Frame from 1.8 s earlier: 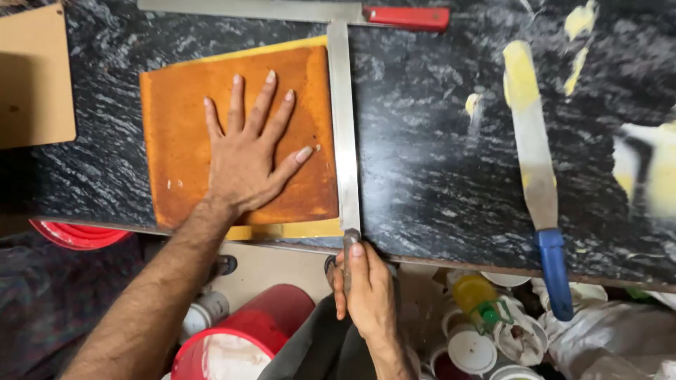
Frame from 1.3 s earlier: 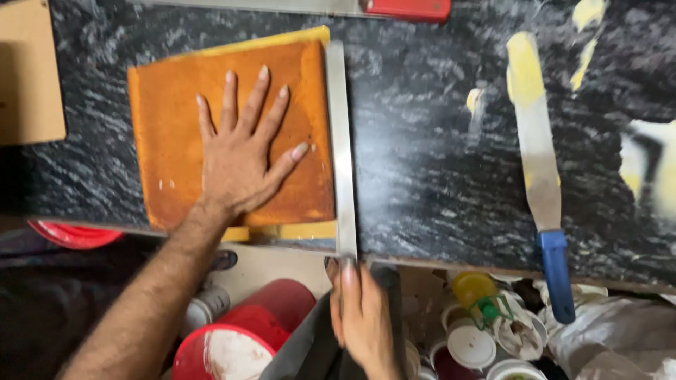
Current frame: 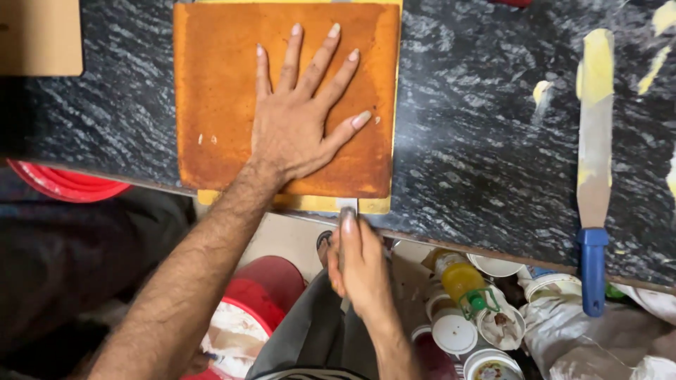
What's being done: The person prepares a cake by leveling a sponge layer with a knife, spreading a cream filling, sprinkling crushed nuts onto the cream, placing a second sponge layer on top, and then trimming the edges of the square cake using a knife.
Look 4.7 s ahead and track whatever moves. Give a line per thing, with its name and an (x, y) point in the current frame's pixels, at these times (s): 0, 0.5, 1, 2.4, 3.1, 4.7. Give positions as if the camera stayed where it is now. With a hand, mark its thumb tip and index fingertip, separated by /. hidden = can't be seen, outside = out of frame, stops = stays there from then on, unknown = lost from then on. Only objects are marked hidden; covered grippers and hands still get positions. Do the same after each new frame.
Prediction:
long knife with brown handle: (348, 209) (340, 201) (326, 212) (296, 196) (275, 207) outside
left hand: (364, 119)/(353, 55) (312, 105)/(279, 38) (309, 102)/(275, 38) (233, 100)/(172, 38) (206, 117)/(176, 75) (237, 110)/(203, 54)
right hand: (349, 218)/(333, 239) (336, 209)/(322, 232) (320, 233)/(306, 252) (265, 209)/(256, 232) (241, 232)/(234, 252) (619, 354)/(569, 328)

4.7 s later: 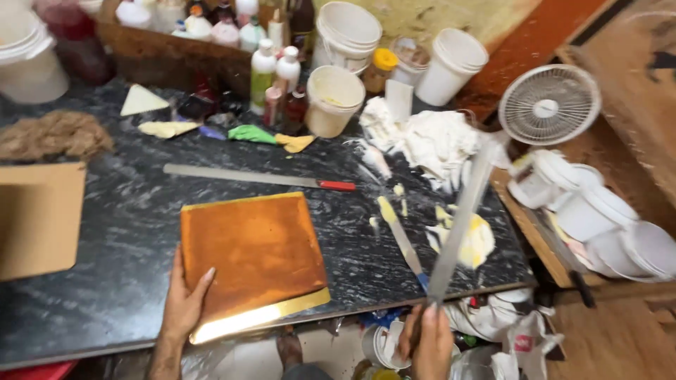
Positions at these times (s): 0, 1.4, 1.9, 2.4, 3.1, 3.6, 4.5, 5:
browned top sponge layer: (254, 253) (249, 235) (134, 243) (101, 229) (87, 243) stops
pale bottom sponge layer: hidden hidden hidden (248, 231) (263, 250) (262, 257) (257, 257) (251, 266)
gold cake board: (262, 316) (200, 340) (200, 340) (217, 229) (281, 307) (287, 311) (271, 315) (265, 330)
long knife with brown handle: (461, 227) (295, 180) stops
blue-handled palette knife: (404, 243) hidden hidden hidden (410, 260) (410, 251) (426, 273) (388, 176)
left hand: (213, 269)/(183, 243) (185, 259)/(181, 243) (19, 288)/(3, 285) (105, 266)/(45, 262) (254, 253)/(211, 231) (312, 227)/(298, 216) (217, 242)/(199, 232) (186, 299)/(168, 292)

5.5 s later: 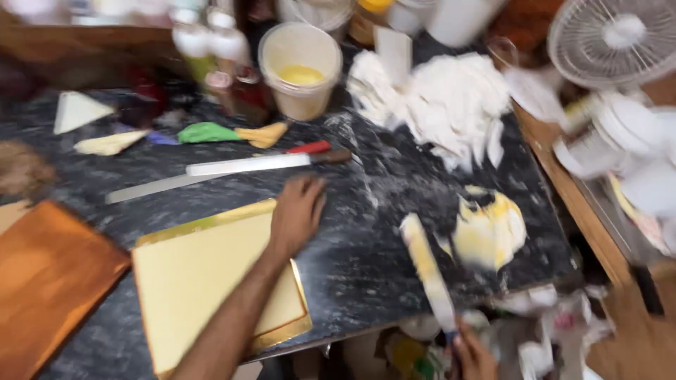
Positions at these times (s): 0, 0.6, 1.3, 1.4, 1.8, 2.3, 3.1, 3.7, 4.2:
pale bottom sponge layer: (217, 290) (217, 290) (197, 271) (201, 277) (234, 276) (235, 271) (241, 272) (240, 269) (246, 264)
gold cake board: (264, 340) (264, 340) (233, 327) (241, 332) (252, 335) (255, 332) (262, 330) (262, 328) (269, 321)
blue-handled palette knife: (435, 290) (436, 286) (472, 266) (514, 255) (468, 263) (513, 256) (407, 272) (492, 266) (367, 306)
left hand: (323, 201)/(323, 183) (320, 183)/(312, 148) (126, 305)/(135, 308) (127, 301)/(133, 301) (153, 308)/(149, 293) (167, 318)/(157, 298) (171, 320)/(158, 301) (180, 316)/(161, 298) (189, 303)/(162, 290)
right hand: (458, 336)/(459, 316) (437, 323)/(436, 311) (496, 307)/(485, 277) (506, 300)/(498, 271) (477, 298)/(470, 279) (511, 299)/(511, 280) (443, 311)/(437, 305) (494, 295)/(502, 278) (387, 338)/(382, 311)

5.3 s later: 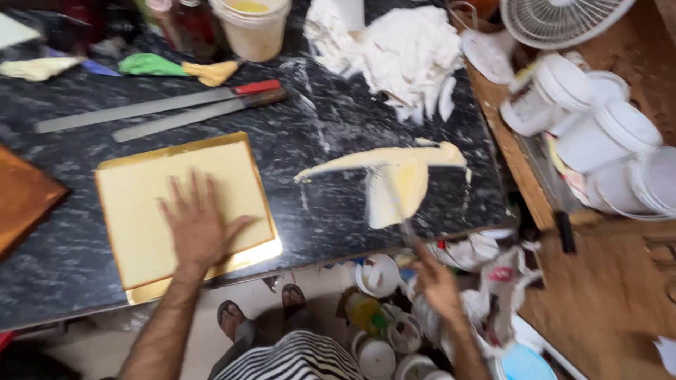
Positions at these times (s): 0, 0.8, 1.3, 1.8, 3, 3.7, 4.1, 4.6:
pale bottom sponge layer: (182, 211) (193, 204) (195, 203) (190, 203) (185, 202) (184, 202) (184, 203) (192, 200)
gold cake board: (227, 266) (199, 270) (230, 261) (216, 261) (193, 268) (207, 262) (200, 263) (214, 259)
blue-handled palette knife: (401, 216) (458, 221) (442, 208) (378, 256) (184, 205) (114, 242) (272, 185) (139, 247)
left hand: (251, 221)/(207, 182) (280, 254)/(240, 226) (194, 264)/(161, 245) (142, 265)/(113, 254) (147, 296)/(103, 252) (147, 294)/(99, 253) (148, 297)/(90, 251) (157, 295)/(86, 254)
right hand: (414, 265)/(416, 243) (457, 256)/(466, 234) (462, 243)/(460, 224) (396, 291)/(391, 271) (207, 254)/(205, 227) (149, 290)/(152, 262) (286, 229)/(278, 206) (180, 288)/(173, 263)

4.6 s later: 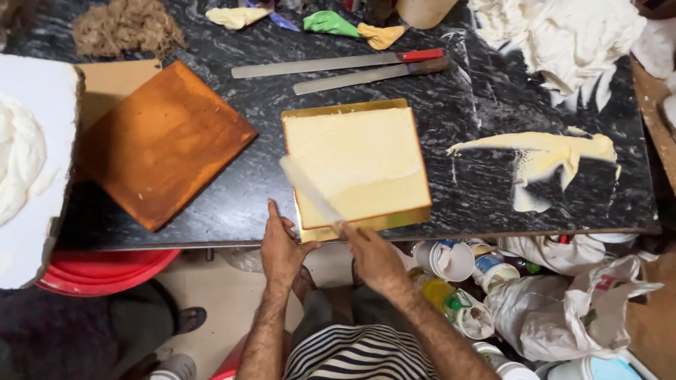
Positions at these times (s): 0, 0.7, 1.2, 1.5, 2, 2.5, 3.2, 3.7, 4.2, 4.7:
pale bottom sponge layer: (356, 167) (331, 178) (357, 170) (355, 172) (357, 166) (356, 167) (358, 161) (359, 169) stops
gold cake board: (370, 224) (341, 237) (365, 229) (364, 229) (367, 225) (364, 227) (369, 224) (363, 228) stops
blue-handled palette knife: (319, 203) (551, 192) (426, 221) (440, 177) (326, 243) (431, 210) (340, 225) (425, 158) (348, 163) (414, 179)
left hand: (320, 248)/(269, 202) (289, 238)/(251, 225) (322, 251)/(269, 206) (318, 252)/(268, 207) (307, 250)/(250, 211) (314, 253)/(260, 206) stops
right hand: (353, 245)/(345, 222) (571, 226)/(572, 212) (459, 269)/(455, 249) (446, 233)/(446, 211) (358, 286)/(352, 261) (447, 261)/(450, 239) (372, 272)/(367, 248) (448, 198)/(440, 176) (356, 215)/(361, 187) (421, 225)/(422, 205)

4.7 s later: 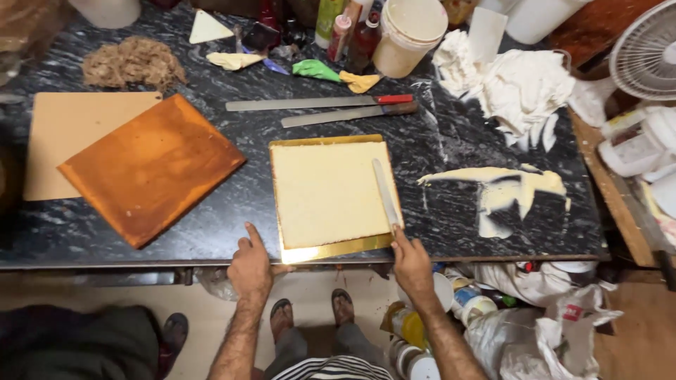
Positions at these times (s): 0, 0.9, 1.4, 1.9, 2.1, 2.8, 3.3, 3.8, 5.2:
browned top sponge layer: (153, 169) (153, 169) (153, 169) (153, 169) (153, 169) (153, 169) (153, 169) (153, 169) (162, 147)
gold cake board: (338, 248) (338, 248) (338, 248) (338, 248) (338, 248) (338, 248) (346, 253) (315, 231) (315, 231)
blue-handled palette knife: (388, 204) (361, 224) (415, 174) (314, 239) (384, 217) (462, 194) (463, 183) stops
tan cardboard sheet: (74, 127) (74, 127) (74, 127) (74, 127) (74, 127) (74, 127) (74, 127) (17, 86) outside
left hand: (289, 270)/(244, 223) (290, 270)/(246, 222) (290, 269)/(245, 222) (288, 268)/(246, 221) (284, 269)/(243, 225) (276, 259)/(255, 236) (273, 264)/(253, 238) (107, 194)/(68, 194) outside
right hand: (392, 243)/(393, 225) (381, 275)/(380, 249) (418, 217)/(415, 198) (350, 271)/(340, 252) (391, 264)/(391, 243) (469, 236)/(475, 214) (402, 235)/(414, 215) (336, 181)/(342, 163) (226, 191)/(245, 172)

